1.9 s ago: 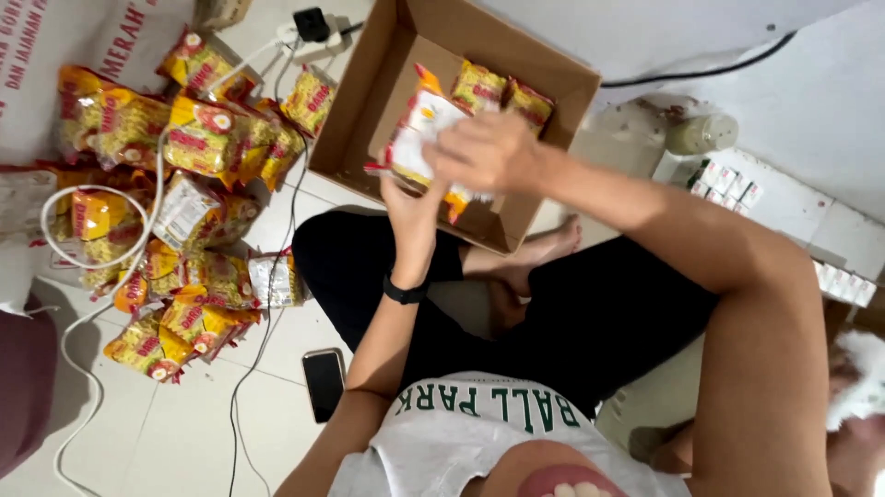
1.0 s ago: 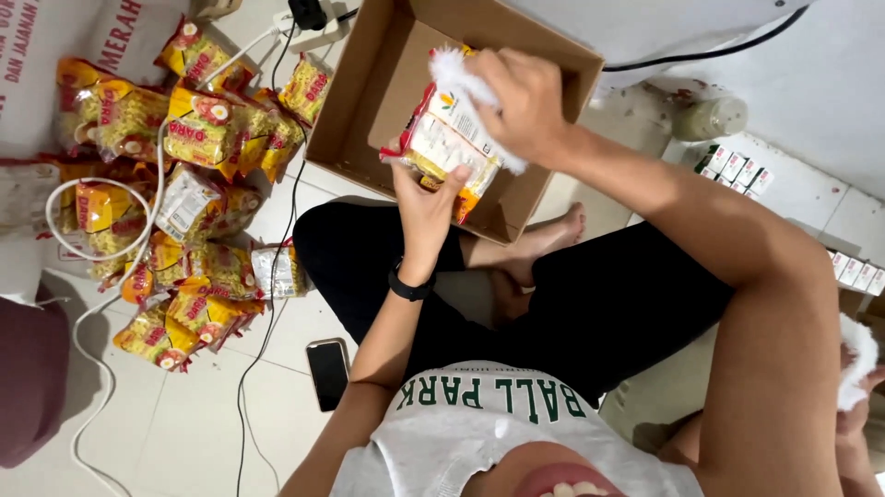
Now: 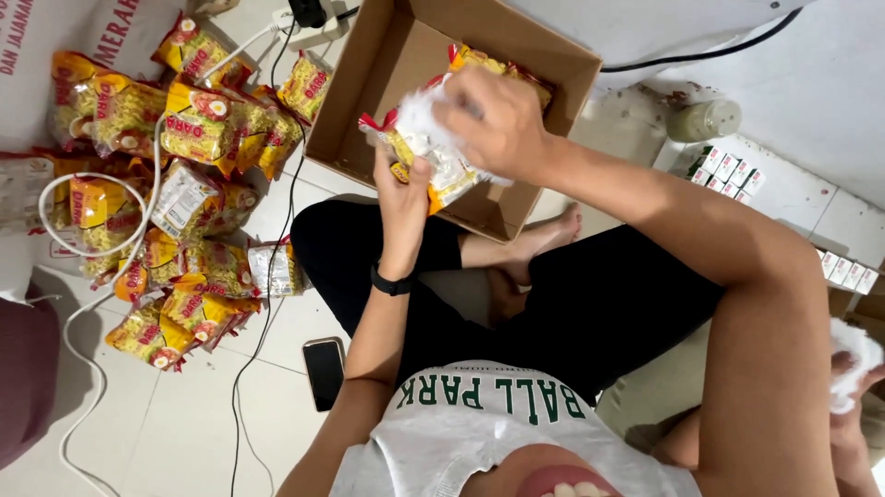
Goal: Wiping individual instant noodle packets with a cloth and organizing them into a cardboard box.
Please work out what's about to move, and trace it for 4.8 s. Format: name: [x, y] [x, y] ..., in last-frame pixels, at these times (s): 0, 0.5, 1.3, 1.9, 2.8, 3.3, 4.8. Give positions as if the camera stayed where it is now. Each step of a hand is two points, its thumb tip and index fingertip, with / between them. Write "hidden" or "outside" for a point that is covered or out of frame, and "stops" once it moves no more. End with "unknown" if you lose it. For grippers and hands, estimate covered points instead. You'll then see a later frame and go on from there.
white wiping cloth: [431, 119] [415, 135] [411, 144] [433, 160] [445, 131] [455, 126] [424, 145]
left hand: [419, 158]/[401, 119] [396, 148]/[406, 124] [394, 139]/[418, 129] [383, 132]/[412, 114] [394, 115]/[405, 115] [378, 123]/[416, 108] [399, 93]/[419, 101]
right hand: [442, 100]/[440, 109] [421, 119]/[429, 130] [424, 123]/[437, 145] [427, 148]/[447, 160] [449, 143]/[437, 127] [443, 123]/[458, 128] [424, 154]/[417, 153]

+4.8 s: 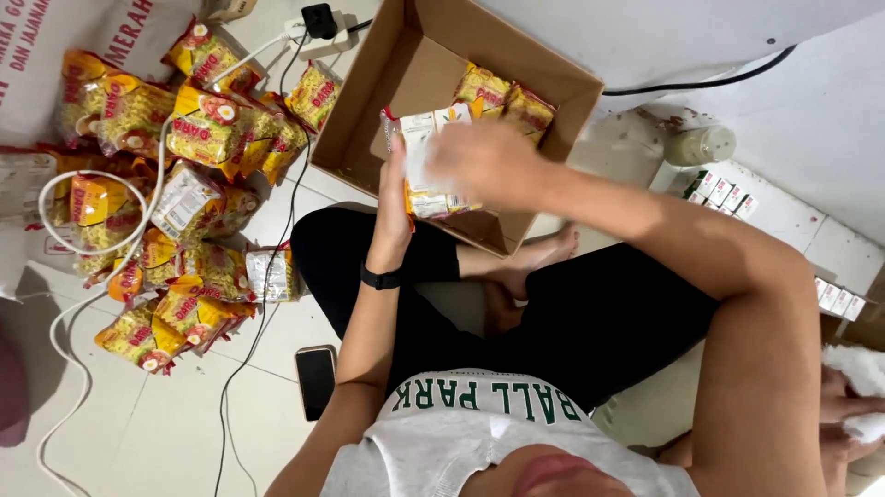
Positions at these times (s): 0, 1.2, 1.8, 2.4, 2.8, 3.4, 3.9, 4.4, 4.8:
yellow instant noodle packet: [431, 163] [433, 172] [412, 147] [446, 176] [451, 179] [439, 167] [450, 185] [447, 160] [452, 148]
white wiping cloth: [434, 160] [430, 136] [413, 197] [417, 152] [431, 149] [412, 240] [427, 201] [409, 222] [412, 211]
left hand: [416, 110]/[430, 118] [388, 154]/[419, 130] [356, 141]/[406, 124] [406, 155]/[430, 127] [411, 139]/[451, 147] [389, 133]/[452, 131] [406, 155]/[453, 151] [405, 143]/[444, 142] [400, 133]/[443, 133]
right hand: [434, 169]/[426, 168] [437, 131]/[440, 142] [429, 204]/[417, 201] [426, 153]/[421, 147] [459, 182]/[431, 141] [420, 250]/[420, 240] [444, 225]/[440, 197] [410, 238]/[417, 228] [409, 229]/[420, 218]

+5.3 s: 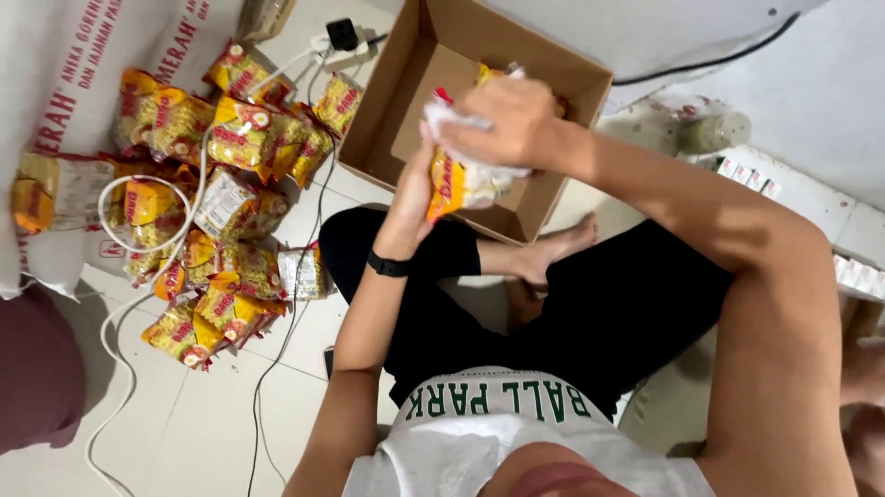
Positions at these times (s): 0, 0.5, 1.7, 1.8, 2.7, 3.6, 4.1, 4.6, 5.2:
yellow instant noodle packet: [467, 163] [470, 172] [472, 161] [465, 124] [459, 144] [453, 118] [463, 122] stops
white wiping cloth: [456, 130] [443, 136] [447, 123] [434, 171] [477, 113] [499, 138] [507, 130] [503, 119] [499, 121]
left hand: [429, 121]/[473, 134] [441, 135]/[460, 147] [429, 127]/[470, 124] [418, 93]/[457, 107] [485, 144]/[451, 107] [485, 150]/[431, 102] [486, 158]/[435, 105] [495, 155]/[444, 107] [492, 153]/[449, 111]
right hand: [452, 134]/[454, 127] [439, 163]/[481, 170] [437, 123]/[440, 123] [429, 200]/[452, 191] [450, 70]/[468, 93] [485, 113]/[462, 109] [510, 94]/[470, 98] [502, 98]/[486, 84] [490, 93]/[468, 94]

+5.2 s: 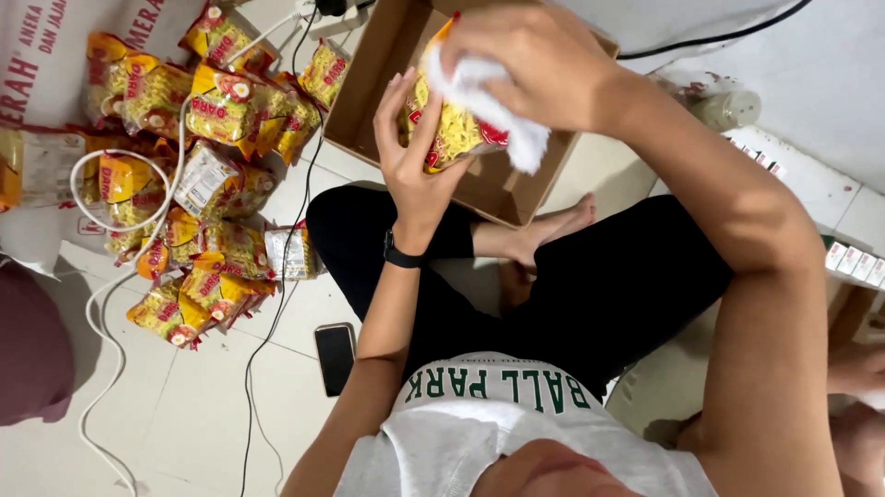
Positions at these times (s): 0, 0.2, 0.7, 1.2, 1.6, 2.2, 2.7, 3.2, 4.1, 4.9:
yellow instant noodle packet: [451, 110] [441, 107] [448, 118] [443, 112] [454, 113] [449, 104] [445, 104] [436, 102] [428, 94] [438, 120]
white wiping cloth: [489, 102] [501, 121] [481, 87] [480, 103] [481, 89] [488, 94] [500, 98] [479, 106] [507, 121] [500, 129]
left hand: [483, 137]/[435, 90] [482, 140]/[431, 92] [476, 131]/[439, 96] [483, 142]/[428, 92] [475, 128]/[442, 94] [480, 132]/[435, 93] [481, 129]/[429, 91] [474, 125]/[425, 89] [464, 118]/[400, 70] [472, 137]/[443, 105]
right hand: [481, 71]/[457, 72] [500, 86]/[465, 102] [482, 59]/[455, 41] [480, 88]/[464, 79] [470, 75]/[455, 72] [477, 80]/[464, 74] [488, 53]/[475, 37] [472, 85]/[457, 83] [490, 100]/[471, 107] [491, 91]/[448, 99]

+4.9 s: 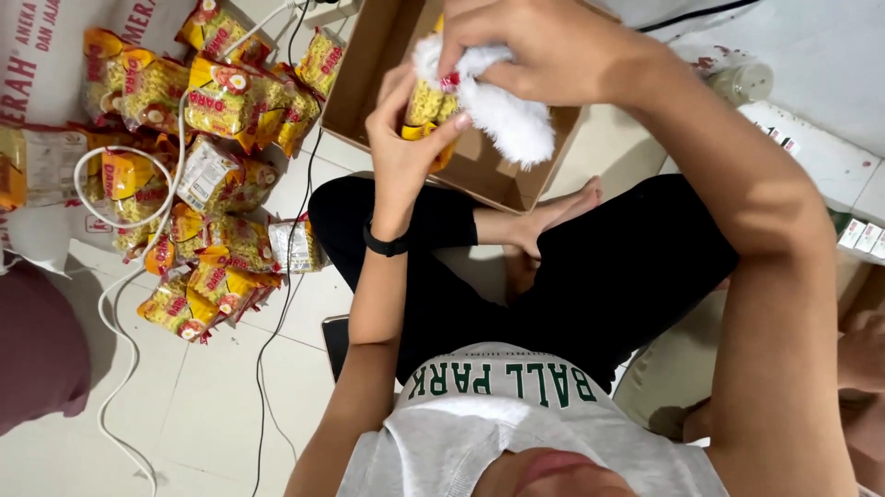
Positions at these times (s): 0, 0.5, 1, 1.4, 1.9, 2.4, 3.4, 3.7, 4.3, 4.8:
yellow instant noodle packet: [434, 99] [424, 104] [431, 94] [488, 69] [500, 10] outside [440, 51] [442, 46] [429, 62] [437, 67]
white wiping cloth: [498, 105] [483, 89] [499, 79] [533, 66] [542, 23] [514, 7] outside outside [403, 12] [407, 15]
low wooden stool: hidden hidden hidden hidden [514, 339] [514, 339] [393, 460] [385, 452] [381, 419] [389, 396]
left hand: [469, 116]/[439, 83] [455, 112]/[439, 71] [460, 104]/[448, 70] [512, 80]/[491, 24] [529, 36]/outside outside [404, 343]/[398, 335] [405, 342]/[402, 339] [411, 350]/[405, 359] [423, 357]/[416, 353]
right hand: [487, 66]/[443, 76] [476, 62]/[443, 38] [487, 39]/[472, 22] [535, 16]/outside outside outside [452, 11]/[429, 23] [453, 7]/[433, 20] [425, 12]/[415, 31] [435, 16]/[426, 35]

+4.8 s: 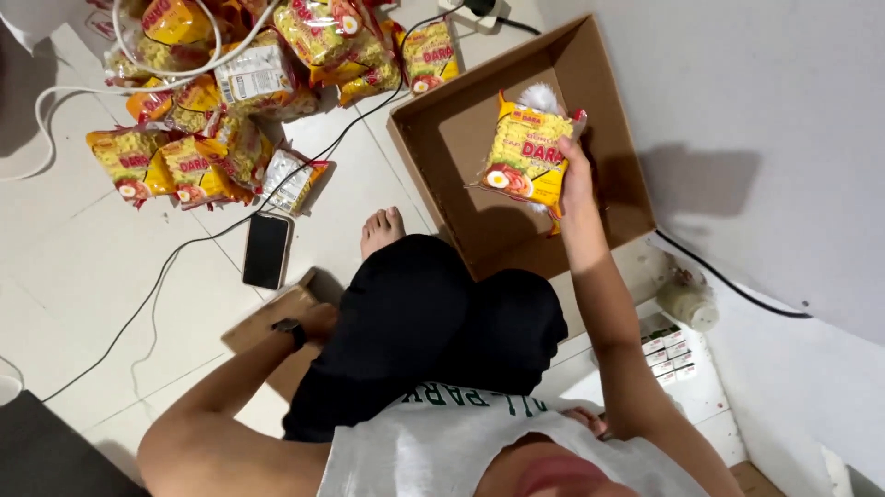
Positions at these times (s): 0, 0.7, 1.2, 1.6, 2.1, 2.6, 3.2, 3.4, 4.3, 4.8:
yellow instant noodle packet: [530, 155] [599, 198] [609, 222] [591, 155] [570, 171] [580, 157] [606, 173] [603, 119] [596, 98] [585, 89]
white wiping cloth: [539, 99] [630, 154] [668, 245] [616, 177] [631, 169] [574, 208] [665, 213] [635, 169] [660, 133] [571, 147]
left hand: [331, 330]/[327, 323] [399, 173]/[377, 182] [628, 213]/[627, 199] [592, 143]/[602, 116] [558, 144]/[582, 118] [534, 155]/[566, 152] [585, 160]/[584, 93] [580, 125]/[574, 76] [564, 82]/[561, 44] [548, 77]/[564, 63]
right hand: [560, 124]/[539, 122] [635, 192]/[633, 160] [654, 220]/[677, 185] [602, 217]/[622, 199] [612, 186]/[631, 149] [545, 217]/[554, 193] [635, 233]/[664, 194] [606, 183]/[625, 146] [628, 169]/[649, 117] [551, 162]/[570, 130]

